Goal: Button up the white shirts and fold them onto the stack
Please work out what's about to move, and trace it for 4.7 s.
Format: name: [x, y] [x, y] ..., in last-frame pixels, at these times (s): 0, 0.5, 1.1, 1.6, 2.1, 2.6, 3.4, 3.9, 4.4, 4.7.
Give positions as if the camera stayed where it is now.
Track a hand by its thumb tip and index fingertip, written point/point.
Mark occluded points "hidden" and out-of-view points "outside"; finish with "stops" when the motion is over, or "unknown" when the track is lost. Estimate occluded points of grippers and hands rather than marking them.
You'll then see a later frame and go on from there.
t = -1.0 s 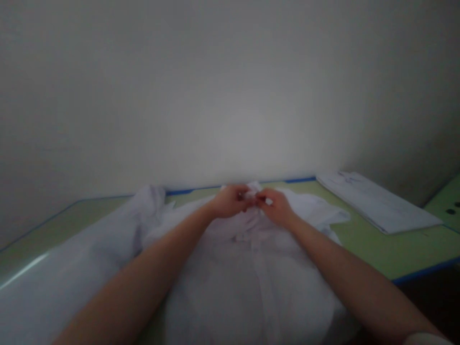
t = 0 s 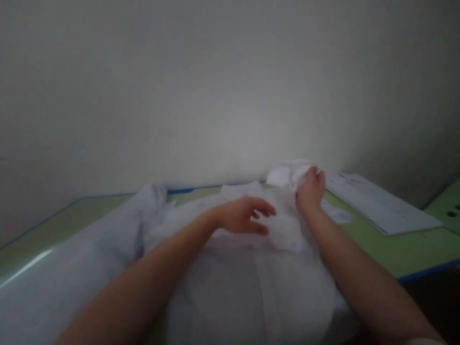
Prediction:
left hand: [267, 229]/[276, 213] [259, 197]/[260, 175] [257, 196]/[252, 189] [259, 202]/[245, 204] [253, 195]/[249, 203] [259, 195]/[250, 204] [259, 196]/[253, 199] [258, 196]/[255, 198] [255, 198]/[251, 199] [256, 199]/[251, 199]

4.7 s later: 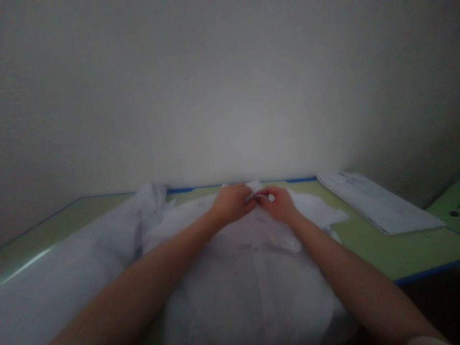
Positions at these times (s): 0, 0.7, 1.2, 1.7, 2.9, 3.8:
left hand: [254, 200]/[249, 200] [252, 200]/[255, 200] [259, 196]/[257, 201] [257, 196]/[256, 198] [247, 190]/[250, 180] [204, 208]/[202, 201]
right hand: [259, 199]/[256, 196] [258, 201]/[257, 200] [260, 198]/[259, 198] [257, 201]/[256, 201] [260, 211]/[249, 194] [285, 198]/[287, 190]

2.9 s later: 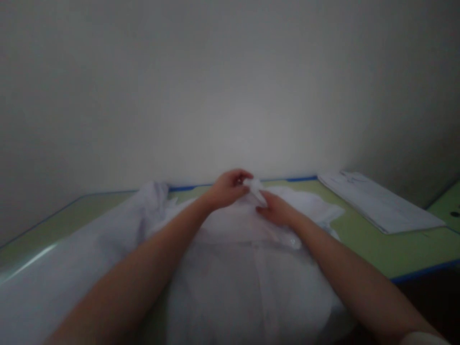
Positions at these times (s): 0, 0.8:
left hand: [247, 189]/[251, 180] [205, 207]/[203, 201]
right hand: [261, 211]/[250, 194] [286, 198]/[288, 190]

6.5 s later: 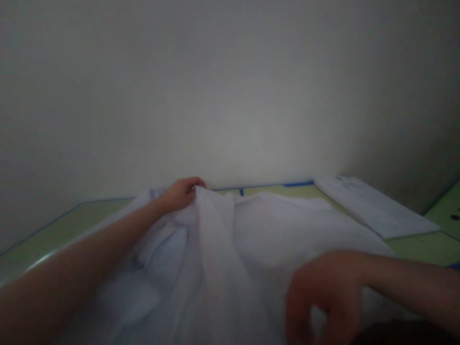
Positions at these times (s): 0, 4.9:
white button-up shirt: [255, 264] [254, 275]
left hand: [198, 192]/[206, 190] [166, 217]/[171, 214]

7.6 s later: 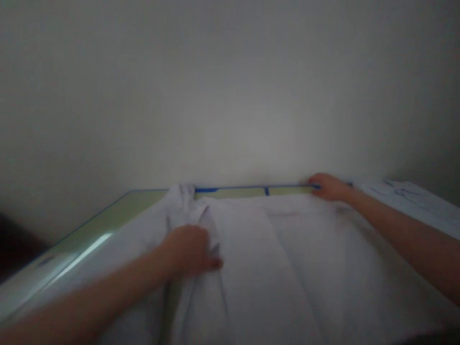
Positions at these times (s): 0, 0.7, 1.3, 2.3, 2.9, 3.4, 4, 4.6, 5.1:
white button-up shirt: [291, 268] [292, 267] [290, 268] [297, 268] [298, 269] [291, 266] [290, 246] [294, 252] [292, 255]
left hand: [220, 252]/[204, 243] [187, 235]/[195, 228] [182, 247]/[184, 235] [212, 218]/[220, 217] unknown
right hand: [305, 191]/[300, 185] [209, 210]/[197, 214] [199, 203]/[187, 192] [285, 219]/[271, 207] [294, 246]/[271, 233] [338, 200]/[335, 192] [355, 208]/[345, 197] [364, 211]/[354, 207] [332, 216]/[323, 202]

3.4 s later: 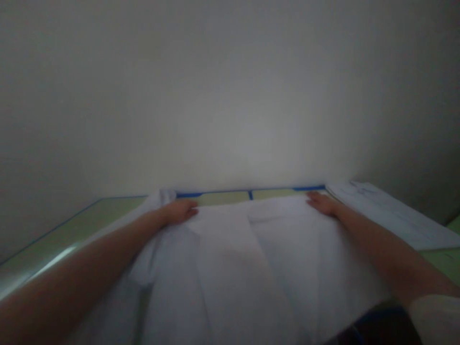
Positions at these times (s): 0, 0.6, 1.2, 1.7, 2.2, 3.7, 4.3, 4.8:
white button-up shirt: [264, 266] [264, 248] [267, 253] [266, 256] [264, 255] [256, 260] [260, 272] [258, 267]
left hand: [198, 212]/[194, 214] [200, 207]/[216, 195] [199, 216]/[212, 211] [197, 228]/[202, 202] [194, 230]/[205, 205] [248, 330]/[264, 331] [290, 185]/[271, 198] [279, 187]/[268, 191]
right hand: [309, 203]/[307, 195] [321, 210]/[314, 200] [328, 213]/[321, 209] [303, 218]/[296, 204] [268, 220]/[259, 202] [277, 300]/[258, 292] [284, 243]/[304, 193] [306, 196]/[302, 196]

